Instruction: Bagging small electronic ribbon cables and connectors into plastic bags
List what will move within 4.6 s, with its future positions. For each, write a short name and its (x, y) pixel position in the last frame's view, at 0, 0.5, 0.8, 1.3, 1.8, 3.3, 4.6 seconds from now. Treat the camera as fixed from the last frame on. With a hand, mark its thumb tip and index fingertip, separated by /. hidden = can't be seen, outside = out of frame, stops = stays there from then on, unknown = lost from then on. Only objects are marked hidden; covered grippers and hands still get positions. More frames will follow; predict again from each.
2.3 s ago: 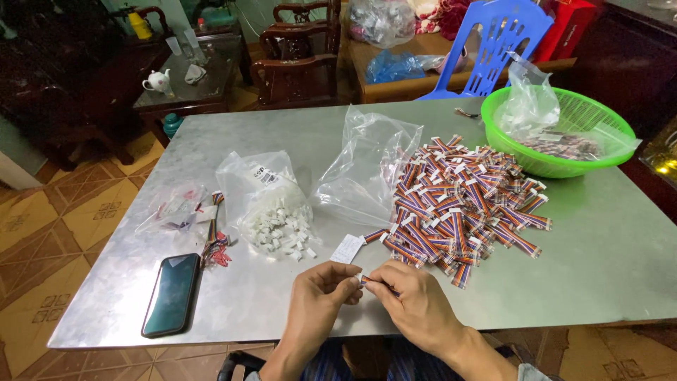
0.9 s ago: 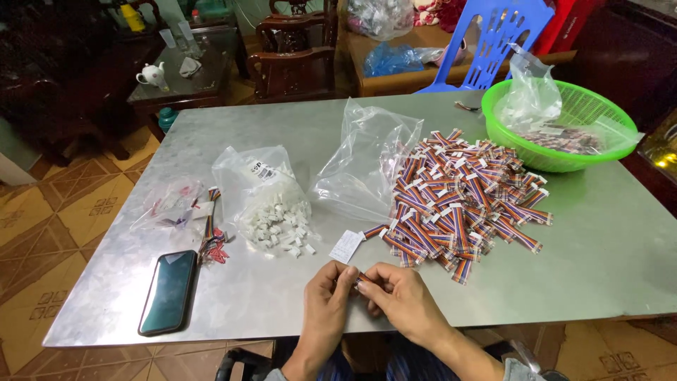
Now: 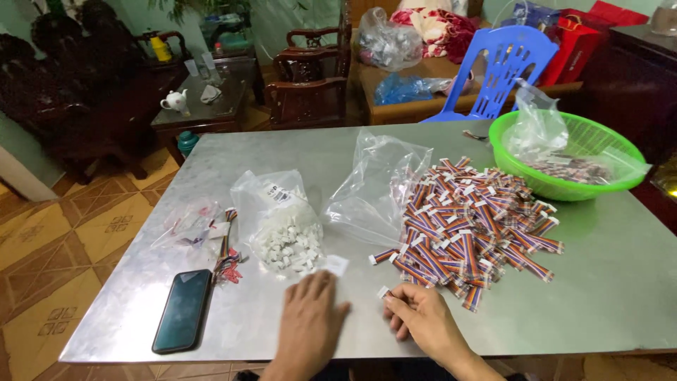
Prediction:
empty clear zip bag: (376, 185) (376, 185) (364, 183) (547, 137) (675, 85) (569, 138) (569, 138)
pile of ribbon cables: (471, 228) (471, 228) (471, 228) (471, 228) (471, 228) (452, 196) (408, 166)
small white paper label: (334, 266) (324, 267) (319, 268) (310, 269) stops
left hand: (351, 304)/(335, 278) (359, 293)/(351, 270) (357, 289)/(348, 277) (381, 316)/(369, 261) (414, 316)/(394, 250) (370, 268)/(359, 224) (392, 252)/(360, 213)
right hand: (387, 300)/(387, 313) (377, 230)/(394, 199) (388, 200)/(384, 210) (600, 167)/(592, 168) outside (380, 261)/(383, 221) (406, 194)/(431, 152)

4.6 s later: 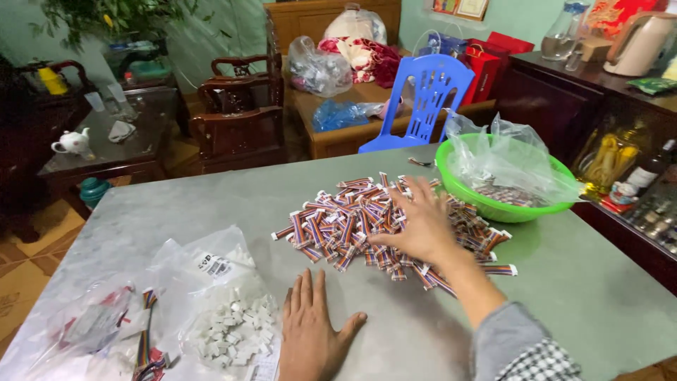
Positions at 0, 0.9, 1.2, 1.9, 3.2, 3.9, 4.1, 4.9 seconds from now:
pile of ribbon cables: (376, 224) (354, 215) (357, 215) (352, 214) (346, 210) (353, 213) stops
striped ribbon cable with white ends: hidden (464, 285) (464, 285) (464, 285) (464, 285) (464, 285) (446, 296) (425, 311)
striped ribbon cable with white ends: hidden hidden (464, 259) (464, 259) (464, 259) (464, 259) (427, 261) (421, 246)
left hand: (363, 314)/(319, 271) (362, 312)/(325, 274) (361, 312)/(325, 275) (359, 313)/(326, 277) (361, 312)/(327, 276) stops
right hand: (369, 241)/(388, 190) (385, 221)/(398, 191) (475, 226)/(511, 228) (421, 217)/(447, 216) (352, 192)/(350, 179) (474, 292)/(471, 233) (442, 272)/(447, 262) (429, 255)/(432, 242)

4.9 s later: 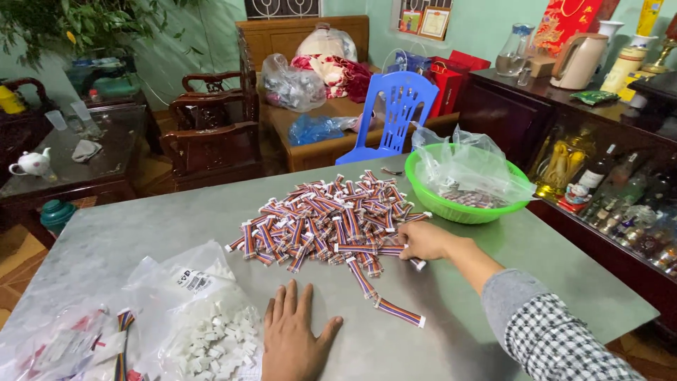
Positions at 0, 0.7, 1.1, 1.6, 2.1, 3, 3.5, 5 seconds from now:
pile of ribbon cables: (328, 222) (316, 222) (329, 219) (326, 213) (315, 215) (324, 212) (320, 214) (328, 205)
left hand: (340, 317)/(309, 286) (337, 317)/(308, 285) (340, 316)/(310, 284) (339, 317)/(309, 285) (338, 317)/(309, 285) (340, 315)/(310, 284) (338, 317)/(308, 284) (301, 321)/(280, 287)
right hand: (402, 259)/(404, 247) (342, 201)/(363, 185) (345, 266)/(352, 237) (343, 252)/(343, 233) (377, 223)/(372, 211) (401, 318)/(400, 287) (390, 232)/(393, 201) (250, 273)/(227, 263)

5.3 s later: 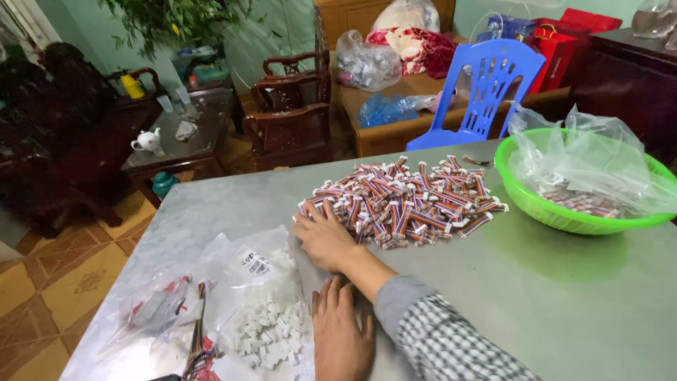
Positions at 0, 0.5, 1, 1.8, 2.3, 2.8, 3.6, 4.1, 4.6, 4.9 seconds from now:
empty clear zip bag: (592, 164) (592, 164) (578, 161) (453, 176) (466, 172) (439, 199) (452, 199) stops
clear bag filled with ribbon cables: (582, 203) (582, 203) (582, 203) (582, 203) (582, 203) (582, 203) (600, 196) (602, 164) (675, 128) (516, 314)
pile of ribbon cables: (397, 203) (373, 211) stops
left hand: (365, 315)/(355, 288) (372, 312)/(360, 291) (374, 312)/(363, 292) (374, 310)/(361, 290) (373, 310)/(361, 289) (373, 309)/(362, 289) (375, 311)/(362, 289) (378, 308)/(366, 287) (378, 309)/(362, 291) (361, 303)/(338, 275)
right hand: (304, 246)/(293, 228) (492, 189)/(476, 174) (618, 187)/(601, 185) (460, 206)/(459, 202) (474, 210)/(477, 204) (423, 222)/(451, 183) outside outside outside (589, 179)/(569, 170)

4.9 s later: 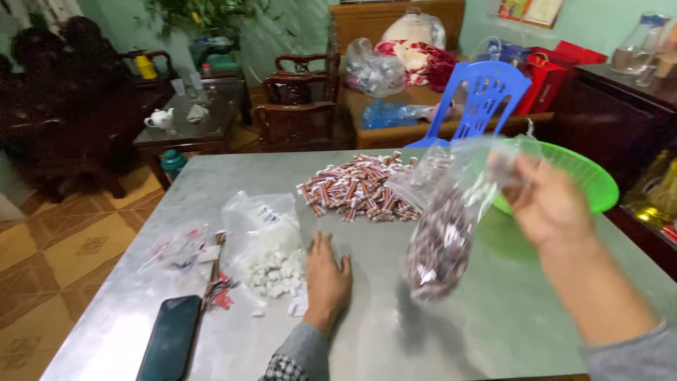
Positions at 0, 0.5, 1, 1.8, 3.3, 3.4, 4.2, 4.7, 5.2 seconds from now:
clear bag filled with ribbon cables: (450, 233) (447, 286) (450, 288) (416, 308) (394, 277) (393, 277) (386, 276) (390, 277) (380, 254)
left hand: (346, 257)/(330, 234) (360, 259)/(332, 232) (365, 258)/(346, 256) (355, 270)/(351, 285) (291, 277)/(300, 279) (315, 233)/(312, 244) (329, 215)/(329, 226) (325, 218)/(331, 233) (332, 182)/(332, 184)
right hand: (517, 160)/(506, 154) (496, 277)/(490, 281) (510, 273)/(501, 280) (457, 315)/(438, 320) (432, 313)/(446, 329) (441, 303)/(446, 328) (427, 327)/(444, 327) (422, 327)/(417, 326) (445, 294)/(434, 297)

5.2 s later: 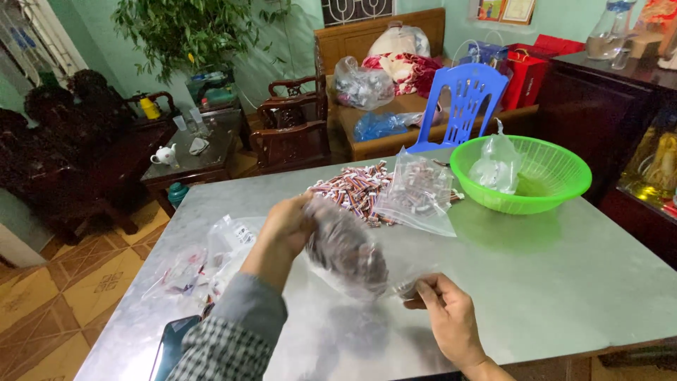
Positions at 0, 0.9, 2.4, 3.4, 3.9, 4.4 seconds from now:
clear bag filled with ribbon cables: (349, 252) (360, 264) (324, 252) (322, 252) (333, 256) (332, 242)
left hand: (313, 193)/(312, 195) (325, 196)/(324, 210) (339, 291)/(347, 302) (334, 310)/(338, 315) (318, 212)/(304, 200) (314, 179)/(316, 197)
right hand: (420, 284)/(412, 288) (393, 311)/(384, 311) (350, 288)/(340, 279) (349, 267)/(353, 237) (365, 272)/(356, 256) (367, 270)/(365, 245)

